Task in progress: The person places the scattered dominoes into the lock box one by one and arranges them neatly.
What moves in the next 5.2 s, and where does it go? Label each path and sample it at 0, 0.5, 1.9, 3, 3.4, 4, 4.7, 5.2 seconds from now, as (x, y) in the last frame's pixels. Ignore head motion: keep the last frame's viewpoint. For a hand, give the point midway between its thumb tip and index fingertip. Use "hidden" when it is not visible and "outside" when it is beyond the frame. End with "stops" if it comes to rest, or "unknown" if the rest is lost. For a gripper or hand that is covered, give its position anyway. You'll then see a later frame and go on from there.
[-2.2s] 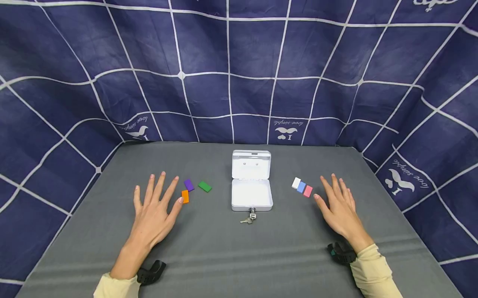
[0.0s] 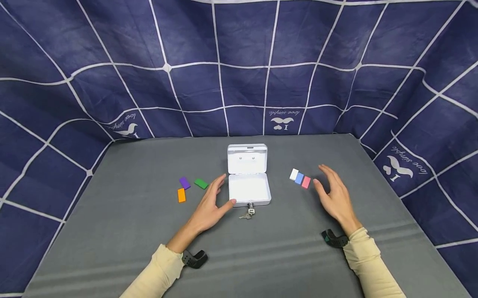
pink domino: (305, 182) (305, 182) (306, 184) (306, 181) (306, 181) (302, 178) (294, 175) (289, 172)
left hand: (227, 189) (237, 192) stops
right hand: (317, 174) (310, 180) (303, 183) (305, 183) (305, 183) (301, 180) (293, 177) (287, 175)

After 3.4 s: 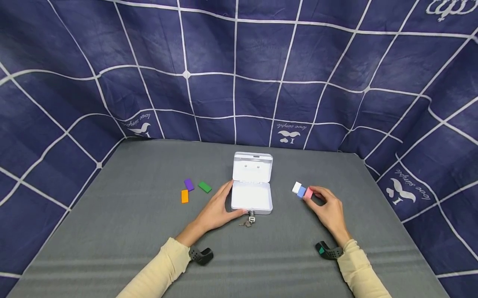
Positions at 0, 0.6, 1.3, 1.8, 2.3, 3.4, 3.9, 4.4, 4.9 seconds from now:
pink domino: (308, 193) (305, 190) (297, 186) (293, 183) (288, 180) (262, 181) (256, 180) (251, 183) (250, 183)
right hand: (307, 195) (304, 192) (296, 188) (290, 185) (284, 182) (258, 183) (252, 183) (248, 185) (244, 186)

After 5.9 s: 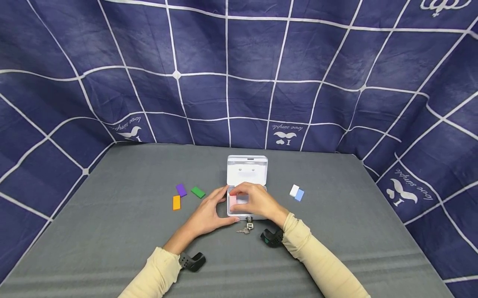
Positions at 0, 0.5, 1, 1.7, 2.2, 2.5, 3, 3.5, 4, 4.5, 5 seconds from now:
right hand: (227, 203) (227, 208) (226, 207) (225, 207) (226, 204) (227, 204) (230, 200) (233, 198) (238, 196) (244, 196) (249, 195)

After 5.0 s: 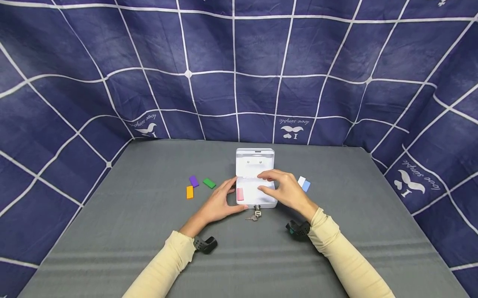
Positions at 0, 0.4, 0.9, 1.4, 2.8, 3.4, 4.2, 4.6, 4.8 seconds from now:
right hand: (256, 185) (260, 183) (264, 183) (270, 182) (291, 176) (294, 177) stops

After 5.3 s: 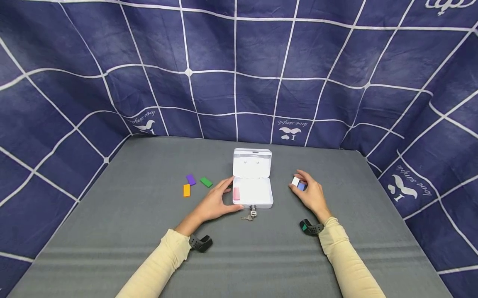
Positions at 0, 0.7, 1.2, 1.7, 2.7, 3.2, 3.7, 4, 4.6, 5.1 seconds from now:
white domino: (296, 181) (295, 181) (294, 181) (292, 181) (292, 180) (291, 179) (289, 178) (289, 178) (285, 178) (280, 177)
right hand: (292, 180) (292, 181) (291, 181) (289, 182) (289, 180) (287, 178) (286, 178) (285, 177) (282, 177) (277, 177)

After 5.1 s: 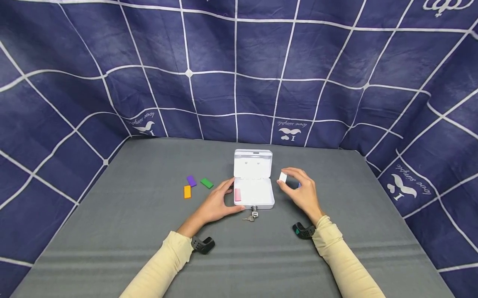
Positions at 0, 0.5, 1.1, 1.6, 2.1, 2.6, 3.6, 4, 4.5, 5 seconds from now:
white domino: (282, 177) (279, 176) (273, 178) (266, 177) (260, 179) (254, 178) (245, 187) (244, 189) stops
right hand: (279, 177) (275, 176) (269, 179) (261, 180) (255, 182) (250, 180) (240, 188) (238, 191) stops

